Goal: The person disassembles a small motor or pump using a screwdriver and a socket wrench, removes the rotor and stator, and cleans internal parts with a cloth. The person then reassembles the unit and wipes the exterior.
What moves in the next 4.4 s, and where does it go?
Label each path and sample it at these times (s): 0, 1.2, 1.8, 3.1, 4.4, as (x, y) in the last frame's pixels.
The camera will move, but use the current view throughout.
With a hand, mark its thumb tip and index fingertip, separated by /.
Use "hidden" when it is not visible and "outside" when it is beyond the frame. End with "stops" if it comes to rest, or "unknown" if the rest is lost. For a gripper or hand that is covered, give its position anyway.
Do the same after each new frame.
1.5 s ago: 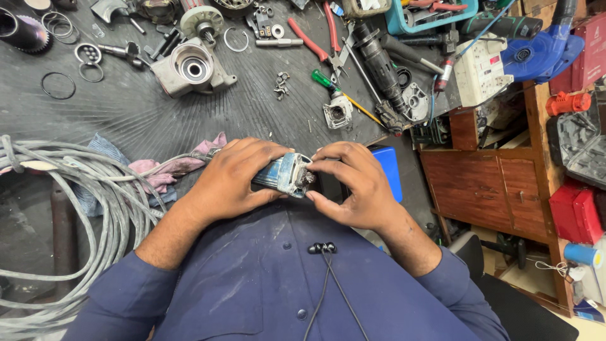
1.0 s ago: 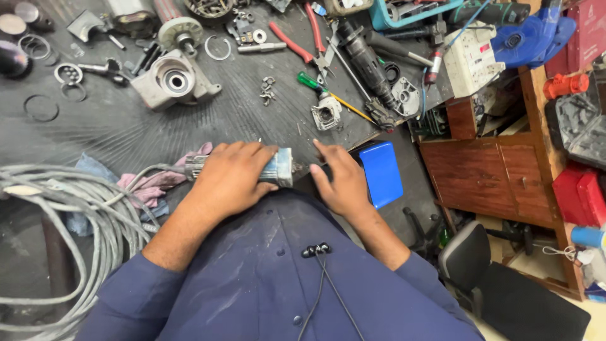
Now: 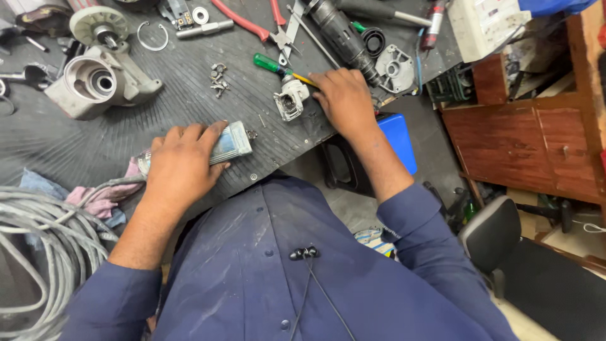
blue angle grinder motor housing: (210, 148) (212, 149) (212, 146) (204, 146) (182, 136)
green-handled screwdriver with yellow shaft: (298, 77) (339, 107) (291, 102) (347, 98) (267, 92)
metal rotor with copper commutator: (250, 135) (241, 139) (241, 136) (234, 133) (216, 121)
left hand: (224, 166)/(221, 123) (226, 167)/(221, 127) (225, 162)/(213, 123) (221, 167)/(201, 129) (205, 155)/(190, 107)
right hand: (318, 95)/(315, 76) (391, 69)/(359, 101) (293, 82)/(292, 107) (422, 41)/(374, 82) (304, 53)/(290, 98)

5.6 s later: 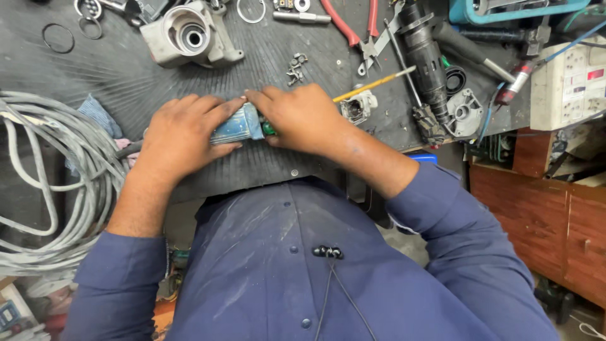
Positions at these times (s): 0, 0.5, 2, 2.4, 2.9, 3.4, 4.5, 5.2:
blue angle grinder motor housing: (225, 127) (210, 133) (241, 141) (232, 139) (232, 140) (246, 141) (211, 99) (144, 143)
green-handled screwdriver with yellow shaft: (336, 99) (348, 151) (339, 145) (354, 149) (453, 103) (436, 73) (391, 54) (391, 54)
metal rotor with copper commutator: hidden (309, 141) (309, 118) (316, 115) (416, 72) (348, 69) stops
left hand: (234, 149)/(241, 102) (215, 157)/(229, 107) (201, 144)/(211, 129) (198, 135)/(210, 121) (199, 138)/(207, 122) (209, 145)/(221, 125) (231, 90)/(147, 71) (61, 139)/(107, 117)
right hand: (267, 141)/(248, 91) (321, 170)/(323, 138) (310, 141)/(325, 131) (327, 134)/(327, 131) (418, 97)/(436, 82) (369, 95)/(372, 51) (354, 160)/(356, 156) (262, 207)/(272, 146)

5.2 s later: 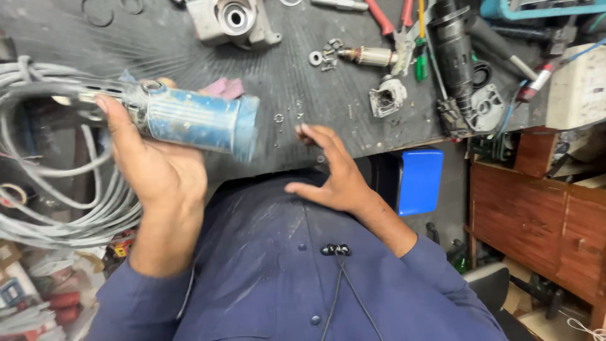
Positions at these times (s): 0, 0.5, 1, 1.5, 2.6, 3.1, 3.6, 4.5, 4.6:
blue angle grinder motor housing: (180, 117) (221, 204) (251, 204) (267, 189) hidden hidden (303, 180) (250, 222) (251, 225)
blue electric blower with black nozzle: hidden hidden hidden hidden outside outside outside (390, 253) (387, 250)
left hand: (104, 106)/(143, 88) (178, 171)/(215, 166) (203, 177)/(239, 172) (211, 167)/(253, 163) (248, 132)/(268, 110) unknown
right hand: (288, 188)/(304, 127) (200, 232)/(245, 159) (225, 236)/(264, 148) (263, 221)/(290, 154) outside outside outside (394, 244)/(397, 248) (390, 241)/(395, 246)

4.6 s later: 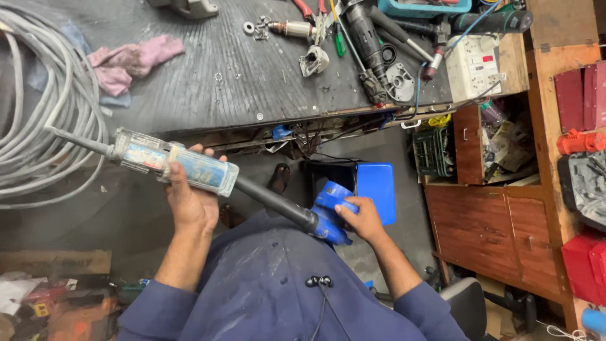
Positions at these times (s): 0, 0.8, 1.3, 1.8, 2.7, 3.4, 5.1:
blue angle grinder motor housing: (178, 165) (182, 170) (179, 170) (162, 155) (167, 165) (179, 166) (182, 65)
blue electric blower with black nozzle: (331, 214) (332, 205) (336, 203) (338, 183) (345, 199) (346, 194) (564, 47)
left hand: (174, 168)/(182, 149) (186, 170)/(187, 151) (181, 166)/(185, 149) (169, 161)/(167, 138) (182, 167)/(172, 147) (193, 166)/(184, 146) outside
right hand: (334, 208)/(341, 215) (330, 198)/(338, 195) (336, 197)/(342, 194) (335, 180)/(344, 176) (346, 195)/(353, 194) (346, 193)/(354, 187) outside/(598, 31)

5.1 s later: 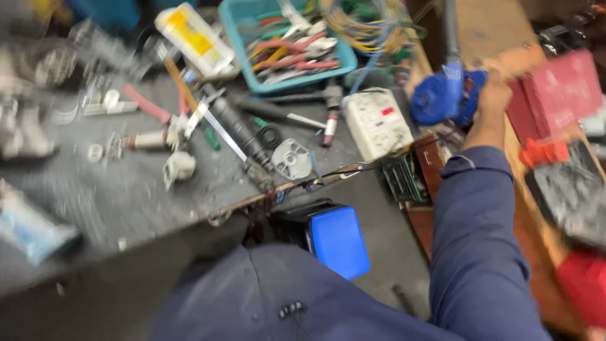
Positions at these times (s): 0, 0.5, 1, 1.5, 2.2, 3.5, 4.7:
small round metal bearing: (96, 152) (96, 152) (87, 151) (113, 175) (137, 224) (145, 226) (155, 229)
left hand: (121, 80)/(91, 34) (131, 186)/(113, 166) (81, 151)/(75, 140) (97, 181)/(91, 171) (107, 237)/(116, 224) (93, 241)/(92, 231) (110, 244)/(116, 230)
right hand: (501, 37)/(485, 68) (498, 73)/(513, 68) (259, 87)/(269, 58) (179, 111)/(194, 77) (103, 247)/(103, 230) (127, 240)/(132, 234) (139, 238)/(139, 227)

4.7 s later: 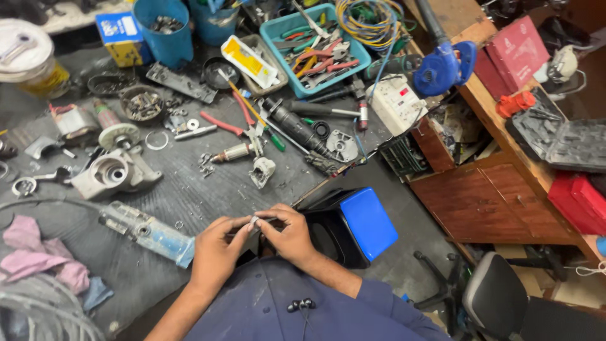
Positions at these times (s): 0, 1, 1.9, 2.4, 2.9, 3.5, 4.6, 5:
left hand: (249, 228)/(247, 219) (244, 222)/(243, 214) (243, 220)/(224, 211) (241, 215)/(225, 207) (242, 219)/(228, 202) (252, 219)/(231, 202) (246, 223)/(233, 204) (248, 225)/(242, 208)

